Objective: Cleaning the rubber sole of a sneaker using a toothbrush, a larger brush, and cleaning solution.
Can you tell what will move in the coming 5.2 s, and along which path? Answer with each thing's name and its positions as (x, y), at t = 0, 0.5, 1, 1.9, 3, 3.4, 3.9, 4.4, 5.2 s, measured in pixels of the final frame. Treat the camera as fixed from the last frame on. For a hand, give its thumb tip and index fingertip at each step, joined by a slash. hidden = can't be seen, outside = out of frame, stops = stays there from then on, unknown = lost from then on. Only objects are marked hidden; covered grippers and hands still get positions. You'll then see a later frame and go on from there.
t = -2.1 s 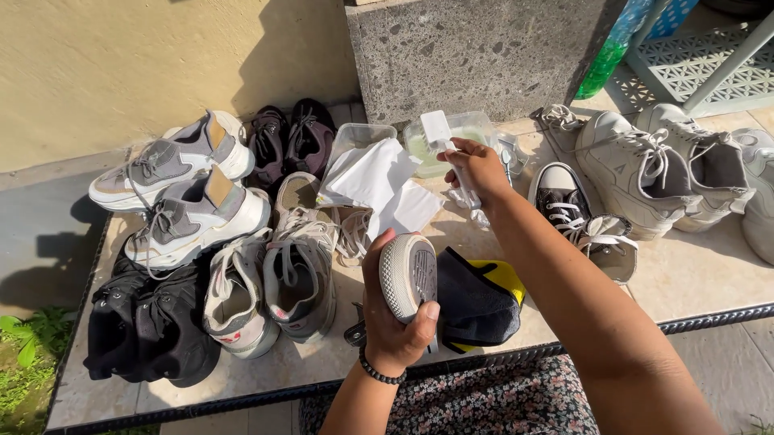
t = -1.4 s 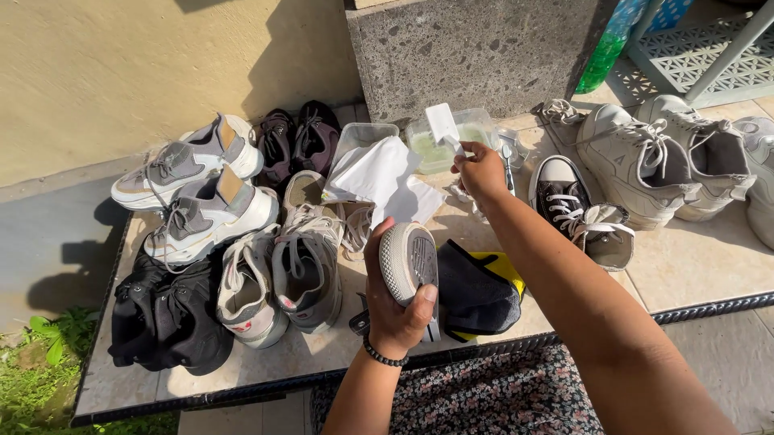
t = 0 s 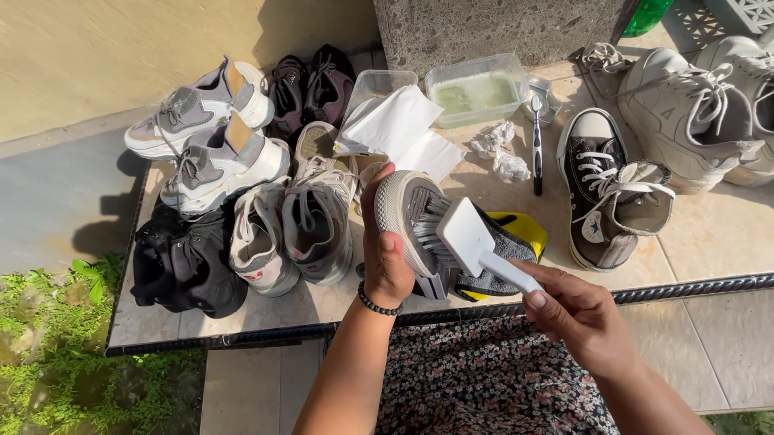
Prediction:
white scrub brush: (484, 254) (490, 250) (490, 255) (497, 233) (480, 255) (481, 252) (480, 265) (486, 240) (482, 245)
left hand: (383, 241)/(387, 171) (400, 240)/(404, 173) (392, 240)/(401, 172) (396, 250)/(406, 178) (401, 236)/(406, 176) (388, 228)/(408, 180) (372, 220)/(389, 177) (375, 224)/(395, 181) (378, 221)/(398, 179)
right hand: (534, 300)/(513, 265) (542, 305)/(523, 263) (540, 306)/(520, 267) (541, 292)/(533, 250) (525, 313)/(512, 271) (526, 311)/(515, 267) (525, 326)/(512, 281) (525, 295)/(518, 255) (521, 299)/(513, 261)

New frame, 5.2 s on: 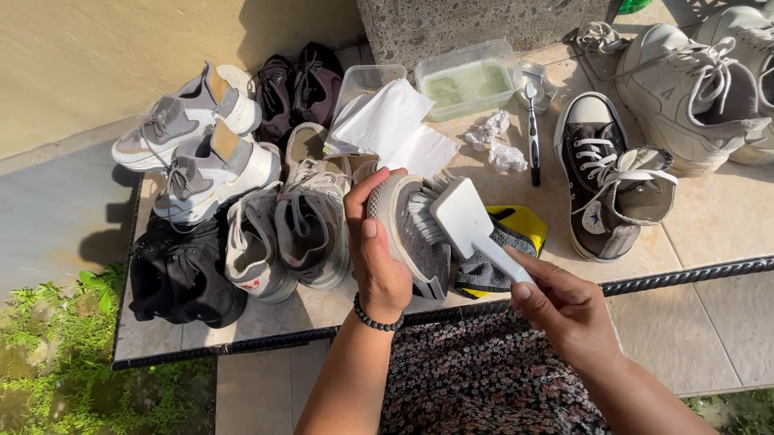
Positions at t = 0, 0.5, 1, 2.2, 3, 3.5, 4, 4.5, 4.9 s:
black canvas sneaker with rubber sole: (408, 236) (401, 232) (408, 232) (413, 232) (416, 226) (414, 226) (419, 228) stops
white scrub brush: (478, 238) (462, 267) (472, 244) (475, 234) (480, 215) (472, 231) (472, 213) (500, 199) (488, 215)
left hand: (364, 223)/(385, 176) (354, 217)/(371, 175) (364, 214)/(384, 171) (370, 217)/(389, 174) (365, 202)/(381, 161) (366, 203)/(384, 160) (372, 200)/(393, 159) (380, 200)/(405, 157) (373, 202)/(395, 158)
right hand: (519, 291)/(510, 252) (507, 315)/(489, 277) (521, 280)/(499, 248) (531, 273)/(505, 239) (495, 235)/(489, 210) (486, 251)/(487, 235) (483, 233)/(490, 218) (505, 218)/(513, 206) (495, 233)/(503, 221)

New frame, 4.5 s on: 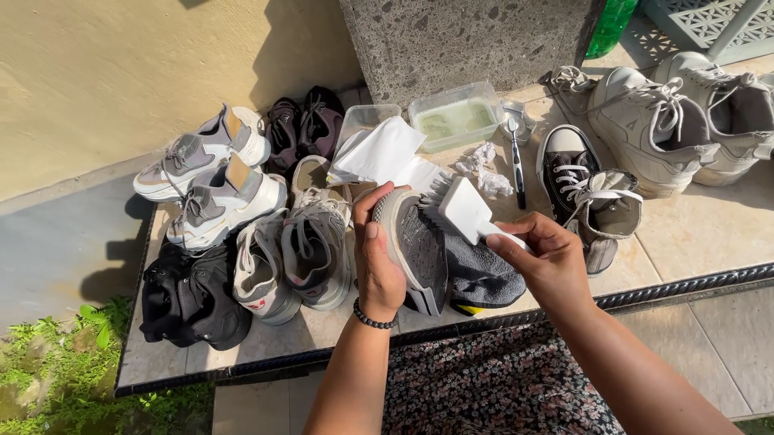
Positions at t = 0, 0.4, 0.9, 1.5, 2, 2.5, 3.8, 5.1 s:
black canvas sneaker with rubber sole: (411, 249) (409, 248) (402, 247) (397, 248) (404, 254) (398, 248) (382, 244) (380, 251)
white scrub brush: (480, 222) (470, 236) (452, 249) (462, 237) (459, 233) (466, 246) (455, 264) (461, 296)
left hand: (370, 223)/(392, 186) (364, 225)/(384, 187) (363, 223)/(380, 186) (346, 224)/(363, 187) (361, 229)/(381, 189) (349, 223)/(369, 187) (333, 216)/(344, 182) (325, 235)/(338, 198)
right hand: (486, 239)/(492, 228) (477, 253)/(484, 242) (456, 262)/(461, 252) (470, 250)/(472, 243) (470, 245)/(473, 227) (472, 262)/(477, 249) (463, 282)/(464, 275) (472, 309)/(475, 304)

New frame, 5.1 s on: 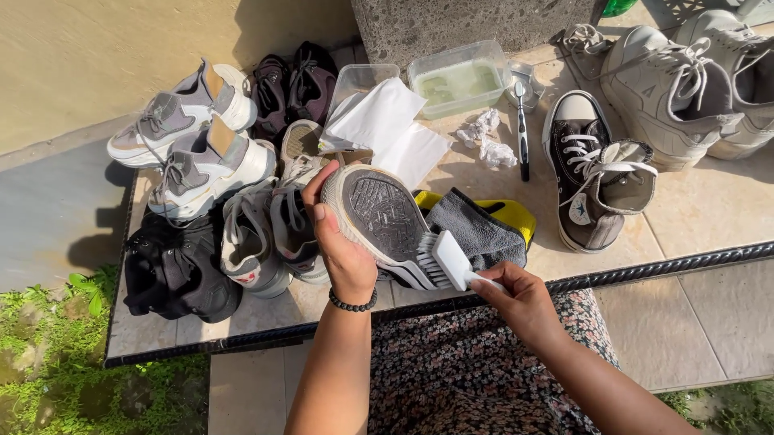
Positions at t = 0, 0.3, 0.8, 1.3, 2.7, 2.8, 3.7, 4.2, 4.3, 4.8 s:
black canvas sneaker with rubber sole: (380, 225) (386, 224) (391, 221) (398, 230) (385, 216) (377, 215) (419, 210) (423, 217) (422, 213) (430, 223)
white scrub brush: (462, 271) (468, 258) (459, 250) (465, 221) (448, 246) (452, 252) (470, 280) (482, 272) (477, 305) (495, 258)
left hand: (321, 206)/(334, 166) (331, 202)/(347, 163) (343, 198)/(361, 159) (354, 214)/(369, 169) (356, 202)/(332, 179) (358, 219)/(322, 196) (390, 194)/(393, 184) (405, 176)/(397, 174) (405, 165)/(397, 162) (413, 174)/(430, 193)
right hand: (473, 285)/(476, 280) (476, 271)/(477, 266) (468, 267)/(469, 255) (478, 240)/(478, 228) (458, 263)/(457, 254) (462, 265)/(462, 260) (483, 297)/(484, 281) (500, 289)/(501, 277) (493, 318)/(493, 304) (514, 279)/(514, 265)

